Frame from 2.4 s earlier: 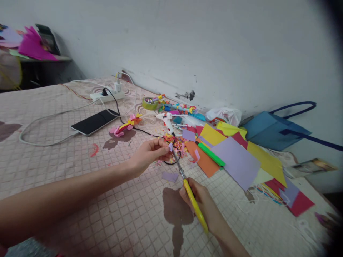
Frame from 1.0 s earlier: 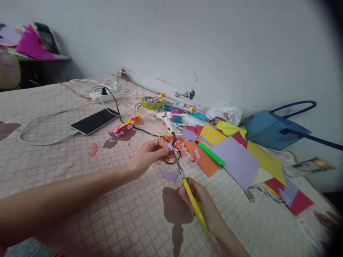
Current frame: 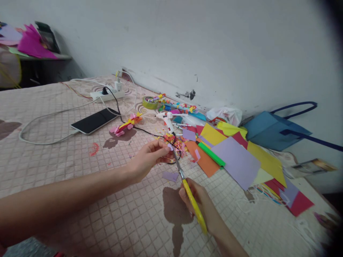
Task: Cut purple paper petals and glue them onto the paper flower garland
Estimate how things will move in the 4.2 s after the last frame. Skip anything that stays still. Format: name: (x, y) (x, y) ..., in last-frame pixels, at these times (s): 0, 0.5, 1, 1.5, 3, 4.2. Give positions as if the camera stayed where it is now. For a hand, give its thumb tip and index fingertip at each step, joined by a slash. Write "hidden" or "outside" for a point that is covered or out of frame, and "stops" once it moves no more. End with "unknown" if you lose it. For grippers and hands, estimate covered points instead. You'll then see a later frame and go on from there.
small purple paper piece: (170, 147) (171, 148) (172, 149) (172, 149) (171, 151) (167, 153)

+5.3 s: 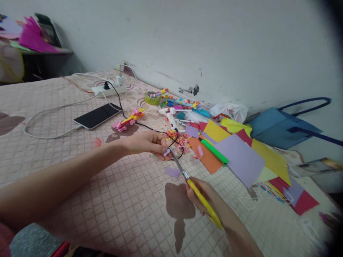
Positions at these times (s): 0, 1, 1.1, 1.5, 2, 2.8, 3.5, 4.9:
yellow and red handled scissors: (190, 183) (190, 183) (189, 183) (189, 183) (189, 184) (196, 174) (201, 167) (186, 178)
small purple paper piece: (167, 153) (166, 153) (166, 153) (166, 154) (166, 154) (172, 152) (182, 171) (174, 143)
left hand: (170, 153)/(165, 153) (170, 154)/(165, 154) (170, 154)/(165, 154) (169, 154)/(165, 154) (170, 154)/(165, 153) (174, 153)/(170, 154) (182, 171)/(179, 171) (174, 143)/(171, 147)
right hand: (182, 191)/(190, 196) (184, 191)/(190, 198) (184, 192)/(191, 199) (186, 193)/(191, 198) (184, 193)/(192, 199) (190, 177)/(191, 187) (183, 174)/(188, 173) (179, 181)/(182, 191)

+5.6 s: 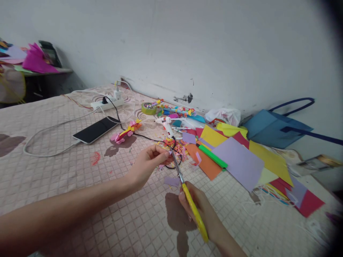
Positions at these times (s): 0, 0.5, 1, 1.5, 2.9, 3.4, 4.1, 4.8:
yellow and red handled scissors: (184, 187) (185, 186) (193, 181) (194, 179) (198, 175) (202, 173) (194, 176) (200, 173)
small purple paper piece: (170, 153) (170, 153) (152, 147) hidden hidden hidden hidden hidden
small purple paper piece: (174, 182) (174, 182) (174, 182) (174, 182) (180, 181) (185, 185) (180, 191) (184, 186)
left hand: (170, 153)/(168, 157) (171, 153)/(168, 156) (153, 147)/(150, 150) (149, 145)/(149, 146) (182, 182)/(180, 179) (182, 184)/(185, 187) (181, 188)/(184, 180) (186, 183)/(182, 187)
right hand: (176, 192)/(181, 198) (175, 190)/(184, 200) (186, 183)/(189, 194) (189, 183)/(192, 195) (188, 178)/(195, 187) (189, 181)/(194, 185) (182, 187)/(189, 186) (186, 183)/(191, 182)

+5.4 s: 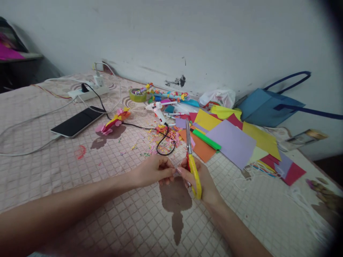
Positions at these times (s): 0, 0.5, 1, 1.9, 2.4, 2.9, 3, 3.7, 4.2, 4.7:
yellow and red handled scissors: (191, 158) (190, 158) (189, 158) (194, 158) (187, 166) (186, 168) (186, 168) (183, 169) (181, 171) (181, 171)
small purple paper piece: (177, 171) (176, 170) (174, 172) (170, 154) (164, 139) stops
left hand: (179, 172)/(174, 176) (180, 169)/(172, 173) (178, 170)/(173, 174) (173, 153)/(169, 158) (165, 139)/(162, 143) (164, 137)/(162, 141) (164, 137)/(163, 141) (164, 138)/(163, 142) stops
right hand: (176, 168)/(182, 167) (176, 168)/(182, 167) (175, 168)/(181, 168) (183, 164)/(185, 167) (184, 169)/(181, 178) (182, 171)/(179, 179) (180, 172)/(178, 179) (176, 174)/(178, 180) (173, 176)/(177, 181) (173, 175)/(177, 180)

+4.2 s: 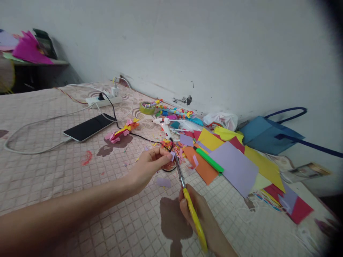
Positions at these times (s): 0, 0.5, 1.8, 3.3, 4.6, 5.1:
right hand: (177, 196)/(180, 202) (177, 195)/(180, 201) (176, 196)/(181, 203) (181, 196)/(182, 205) (182, 197)/(188, 206) (181, 198)/(188, 207)

